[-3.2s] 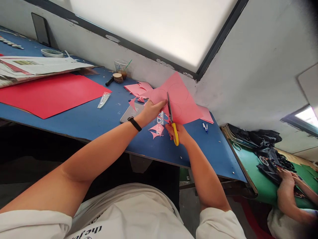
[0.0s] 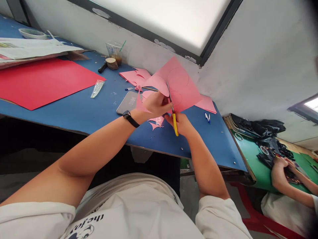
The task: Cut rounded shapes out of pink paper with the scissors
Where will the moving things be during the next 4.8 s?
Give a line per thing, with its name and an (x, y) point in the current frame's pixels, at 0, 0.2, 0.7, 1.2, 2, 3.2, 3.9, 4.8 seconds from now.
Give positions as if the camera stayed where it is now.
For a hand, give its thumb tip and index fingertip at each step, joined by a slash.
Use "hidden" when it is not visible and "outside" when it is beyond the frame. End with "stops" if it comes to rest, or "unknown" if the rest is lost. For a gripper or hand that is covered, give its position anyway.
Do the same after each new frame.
left hand: (173, 106)/(166, 103) (172, 109)/(166, 107) (176, 103)/(166, 104) (170, 77)/(161, 91) (169, 80)/(160, 95) (172, 84)/(159, 96) (171, 85)/(159, 96) (170, 84)/(155, 96)
right hand: (161, 116)/(172, 120) (161, 118)/(172, 121) (164, 112)/(171, 119) (166, 110)/(172, 115) (171, 111)/(170, 118) (172, 111)/(170, 118) (173, 112)/(171, 117) (170, 115)/(170, 119)

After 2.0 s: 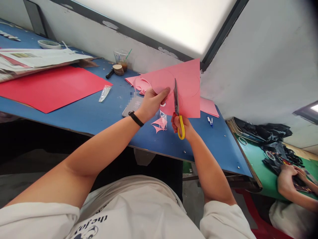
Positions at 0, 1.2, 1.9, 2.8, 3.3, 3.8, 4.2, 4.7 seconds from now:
right hand: (174, 114)/(173, 122) (175, 114)/(173, 121) (176, 116)/(174, 120) (173, 118)/(173, 122) (175, 118)/(172, 122) (180, 120)/(175, 123) (180, 119)/(175, 122) (177, 120)/(176, 122)

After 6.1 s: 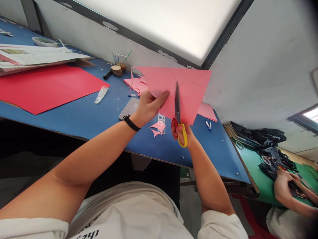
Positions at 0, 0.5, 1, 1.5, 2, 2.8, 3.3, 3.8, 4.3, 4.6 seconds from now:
pink paper sheet with drawn circles: (176, 92) (175, 92) (175, 92) (174, 91) (171, 90) (172, 91) (171, 91) (170, 90) (170, 90) (167, 92)

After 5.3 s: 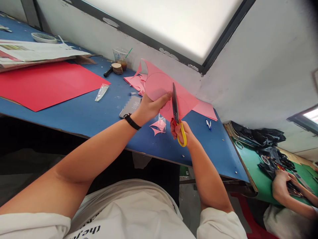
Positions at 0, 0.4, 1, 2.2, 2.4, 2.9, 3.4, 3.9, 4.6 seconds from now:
pink paper sheet with drawn circles: (168, 91) (167, 92) (167, 90) (164, 90) stops

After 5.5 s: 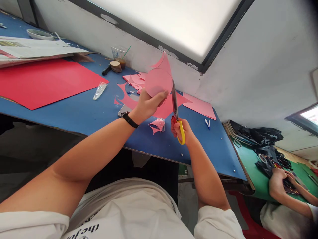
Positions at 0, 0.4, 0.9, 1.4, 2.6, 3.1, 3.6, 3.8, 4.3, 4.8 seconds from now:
left hand: (171, 89)/(160, 100) (173, 93)/(161, 101) (174, 96)/(163, 103) (172, 96)/(163, 103) (170, 96)/(160, 103) (173, 95)/(163, 101) stops
right hand: (173, 122)/(173, 127) (176, 122)/(172, 128) (175, 122)/(173, 128) (174, 122)/(172, 127) (173, 122)/(173, 126) (170, 123)/(173, 128) (169, 122)/(172, 127) (169, 122)/(172, 128) (166, 121)/(172, 127) (164, 121)/(172, 126)

